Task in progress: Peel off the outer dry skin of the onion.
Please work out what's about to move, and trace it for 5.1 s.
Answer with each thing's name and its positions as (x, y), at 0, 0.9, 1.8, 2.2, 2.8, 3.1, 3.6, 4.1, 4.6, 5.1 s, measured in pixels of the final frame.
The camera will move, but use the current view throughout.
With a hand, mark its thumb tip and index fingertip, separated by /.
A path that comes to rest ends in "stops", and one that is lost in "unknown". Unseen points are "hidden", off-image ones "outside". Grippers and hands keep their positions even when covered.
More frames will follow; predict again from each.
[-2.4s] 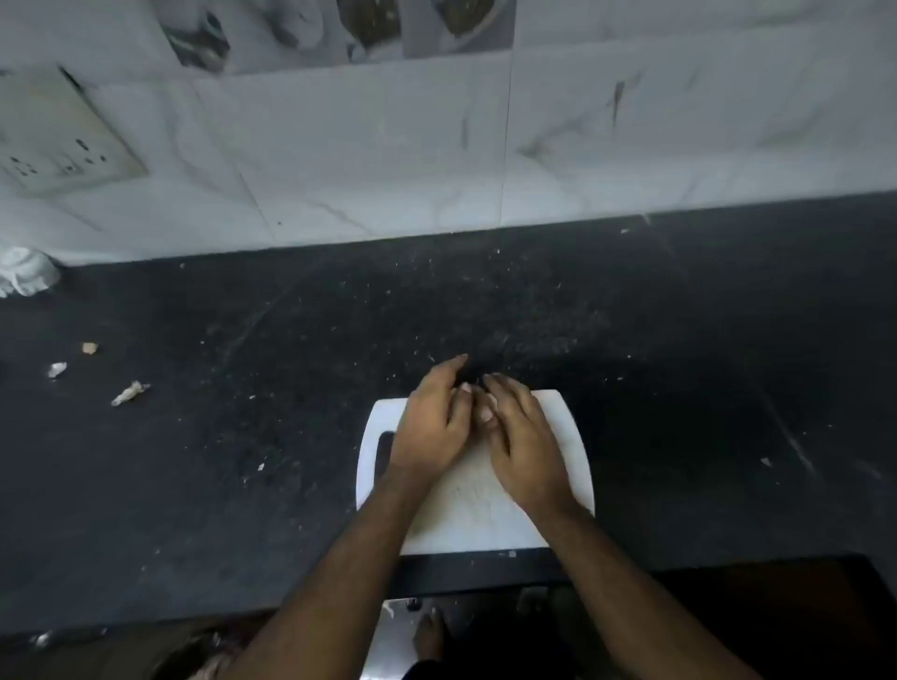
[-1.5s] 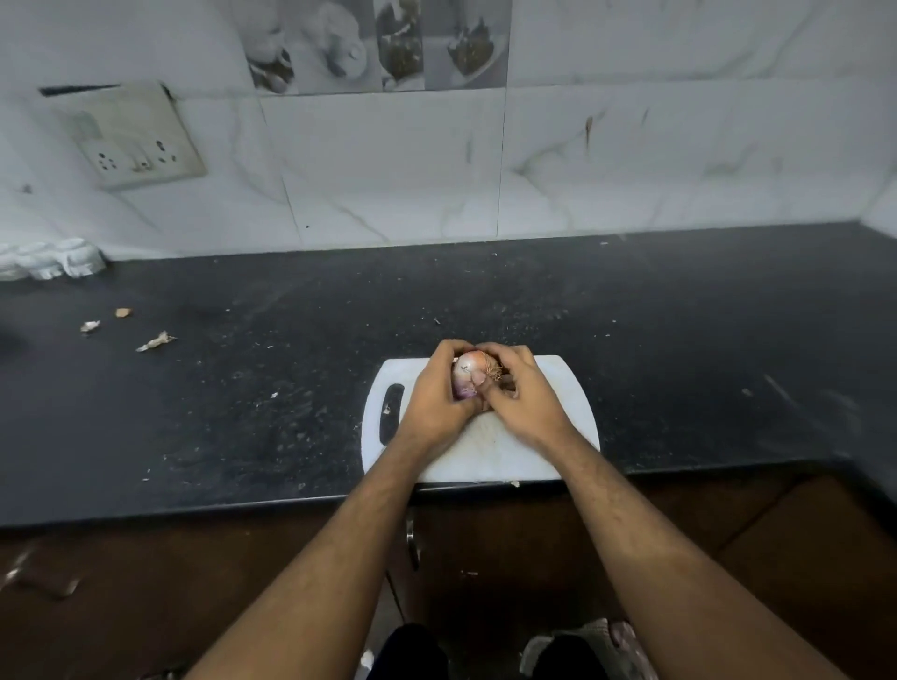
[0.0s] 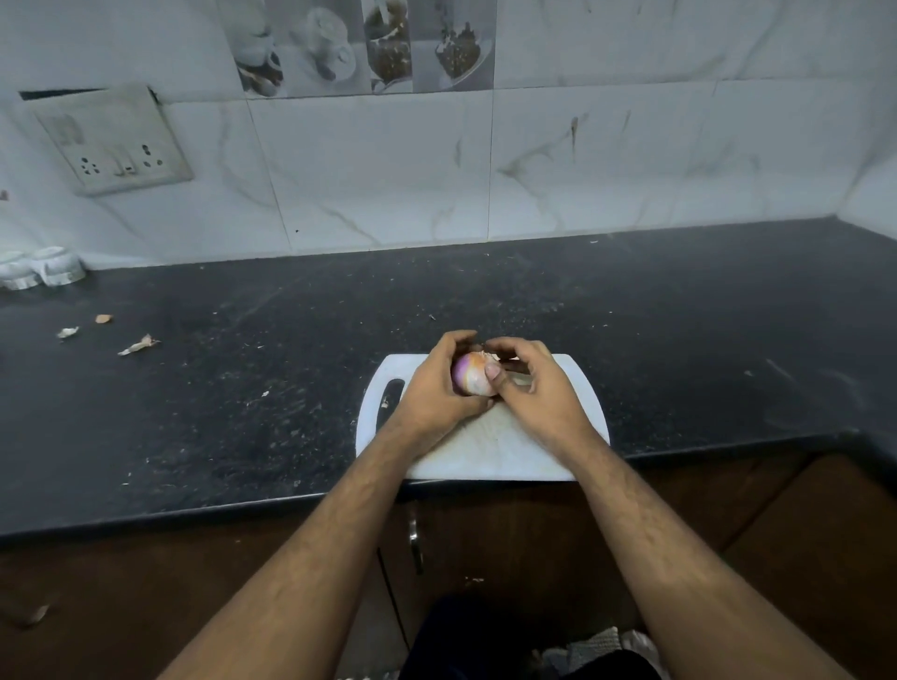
red onion: (475, 374) (475, 374) (459, 352) (477, 366) (481, 374) (479, 380) (481, 381) (485, 377) (467, 356) (477, 366)
orange-pink piece of dry onion skin: hidden (503, 375) (508, 374) (503, 404) stops
left hand: (494, 406)/(474, 340) (503, 404)/(483, 353) (473, 350)/(465, 340) (490, 388)/(473, 342) (497, 399)/(486, 351) (496, 407)/(483, 366) (494, 405)/(481, 369) (497, 396)/(499, 349) (486, 367)/(470, 338) (485, 381)/(483, 345)
right hand: (486, 365)/(486, 345) (509, 357)/(502, 367) (521, 356)/(510, 362) (531, 347)/(515, 345) (498, 366)/(497, 358) (500, 366)/(497, 365) (504, 366)/(497, 372) (506, 358)/(498, 370) (517, 355)/(508, 367) (474, 377)/(477, 346)

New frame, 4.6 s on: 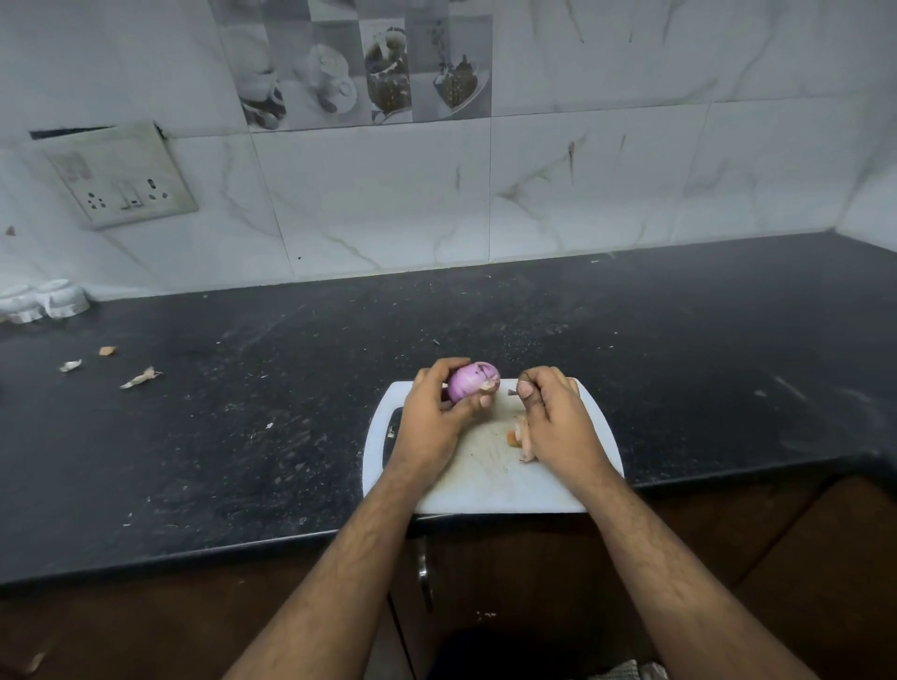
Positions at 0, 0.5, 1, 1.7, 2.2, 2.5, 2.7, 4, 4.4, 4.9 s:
red onion: (474, 383) (484, 394) (490, 393) (482, 392) (460, 373) (479, 379) (482, 388) (486, 401) stops
left hand: (493, 394)/(476, 364) (492, 409)/(489, 372) (496, 400)/(501, 369) (495, 404)/(493, 371) (471, 375)/(452, 361) (483, 383)/(471, 362) (486, 397)/(473, 363) (478, 378)/(491, 372) (482, 379)/(495, 378) (484, 384)/(500, 387)
right hand: (524, 381)/(516, 394) (482, 406)/(483, 373) (493, 403)/(501, 381) (498, 396)/(502, 398) (528, 380)/(525, 396) (521, 389)/(514, 398) (519, 379)/(531, 377) (505, 390)/(497, 370) (501, 399)/(499, 374) (490, 404)/(499, 381)

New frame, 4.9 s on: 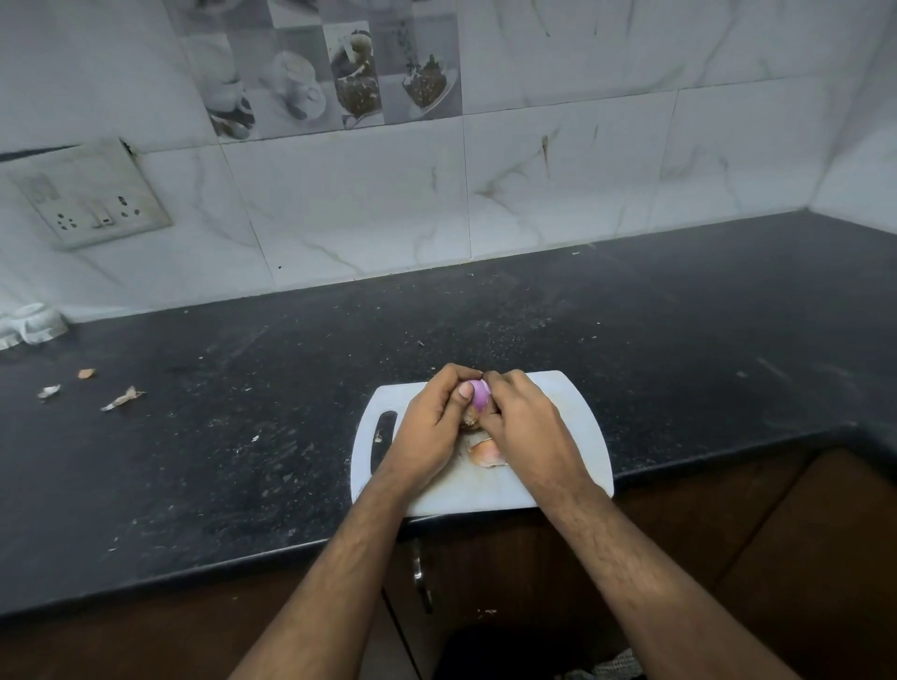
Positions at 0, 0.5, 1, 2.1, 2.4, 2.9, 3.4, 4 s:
red onion: (475, 400) (477, 400) (475, 402) (475, 408) (466, 412) (460, 413) (459, 396) (455, 391)
left hand: (467, 383)/(483, 384) (470, 382)/(486, 385) (470, 381)/(487, 388) (495, 407)/(470, 397) (457, 402)/(470, 402) (485, 414)/(471, 406) (447, 371)/(466, 378) (465, 374)/(467, 378)
right hand: (474, 402)/(483, 378) (473, 398)/(485, 375) (473, 447)/(484, 384) (500, 386)/(479, 381) (490, 387)/(482, 386) (507, 378)/(497, 382) (504, 386)/(485, 365) (472, 393)/(471, 369)

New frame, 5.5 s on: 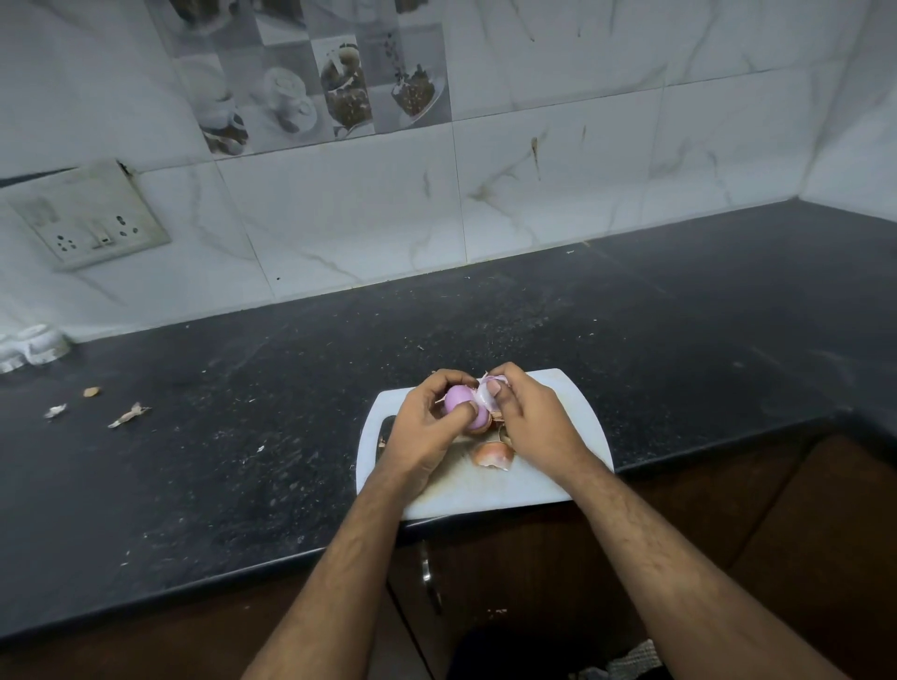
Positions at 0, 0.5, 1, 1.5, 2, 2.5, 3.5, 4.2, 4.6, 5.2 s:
red onion: (467, 408) (468, 415) (465, 414) (468, 425) (441, 397) (448, 386) (457, 404) (459, 411) (462, 403) (465, 398)
left hand: (471, 408)/(477, 388) (464, 399)/(479, 402) (458, 383)/(467, 394) (473, 381)/(471, 403) (407, 360)/(448, 374) (439, 367)/(454, 373) (446, 390)/(471, 381) (448, 400)/(475, 398) (445, 395)/(474, 376) (477, 389)/(477, 373)
right hand: (492, 379)/(485, 389) (485, 383)/(472, 394) (469, 395)/(468, 389) (497, 400)/(476, 399) (479, 396)/(477, 374) (487, 381)/(478, 355) (486, 397)/(473, 381) (477, 415)/(481, 407) (490, 393)/(493, 388) (511, 377)/(510, 375)

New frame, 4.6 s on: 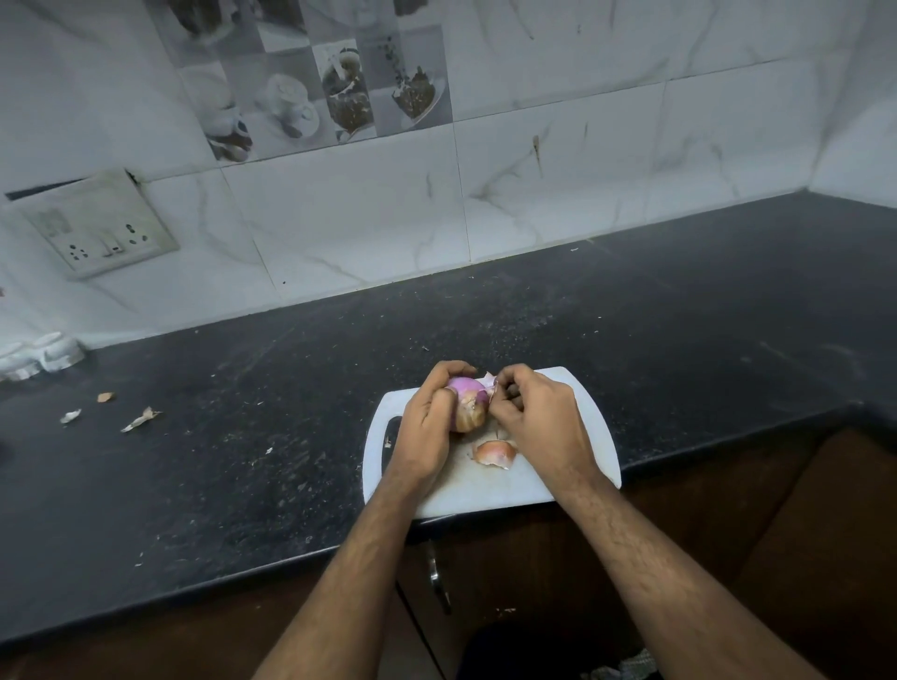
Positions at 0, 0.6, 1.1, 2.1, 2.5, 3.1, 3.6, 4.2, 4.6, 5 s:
red onion: (467, 402) (470, 397) (453, 384) (471, 398) (472, 404) (467, 406) (470, 406) (473, 402) (470, 399) (454, 388)
golden-brown curled piece of onion skin: hidden (505, 388) (505, 410) hidden hidden hidden hidden hidden hidden (517, 433)
left hand: (449, 395)/(478, 375) (480, 389)/(481, 372) (439, 374)/(454, 355) (499, 425)/(482, 370) (502, 432)/(483, 378) (503, 430)/(475, 389) (504, 428)/(477, 385) (496, 427)/(478, 378) (496, 426)/(476, 376) (468, 404)/(452, 371)
right hand: (494, 392)/(497, 387) (515, 376)/(514, 374) (518, 381)/(515, 379) (484, 389)/(485, 382) (492, 394)/(490, 393) (489, 399)/(482, 403) (481, 396)/(483, 397) (489, 393)/(485, 404) (488, 394)/(482, 405) (493, 391)/(484, 396)

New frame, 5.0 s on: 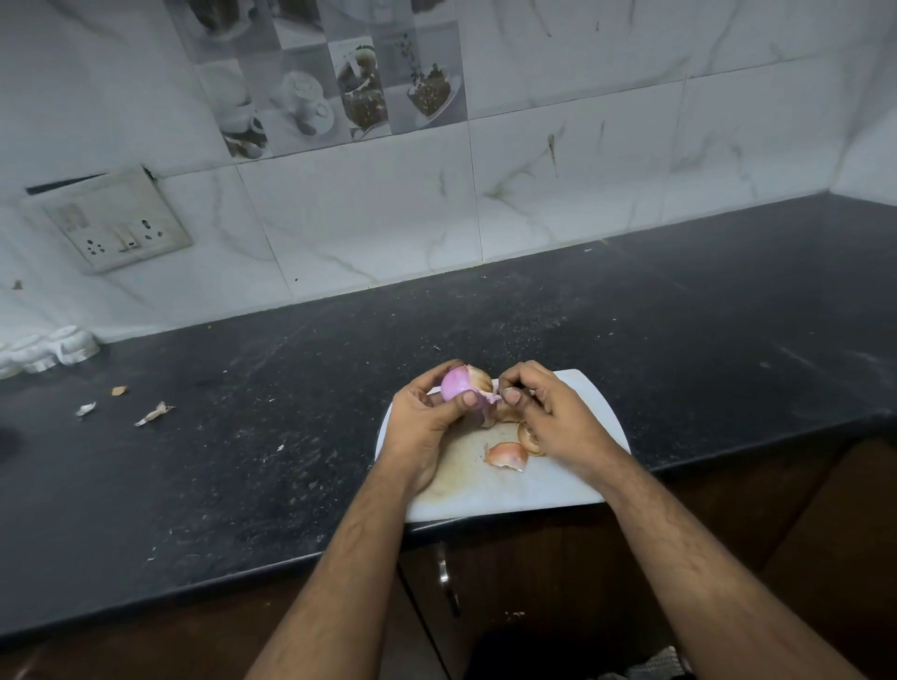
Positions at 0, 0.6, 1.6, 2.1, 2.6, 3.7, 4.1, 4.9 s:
red onion: (467, 388) (470, 391) (480, 404) (474, 402) (478, 406) (485, 410) stops
left hand: (481, 405)/(465, 372) (496, 418)/(458, 377) (512, 429)/(470, 395) (494, 415)/(470, 389) (499, 422)/(476, 393) (510, 429)/(483, 400) stops
right hand: (507, 393)/(498, 398) (530, 379)/(511, 370) (507, 392)/(503, 388) (543, 376)/(536, 384) (496, 398)/(492, 386) (510, 403)/(502, 404) (512, 390)/(507, 397) (494, 397)/(502, 394)

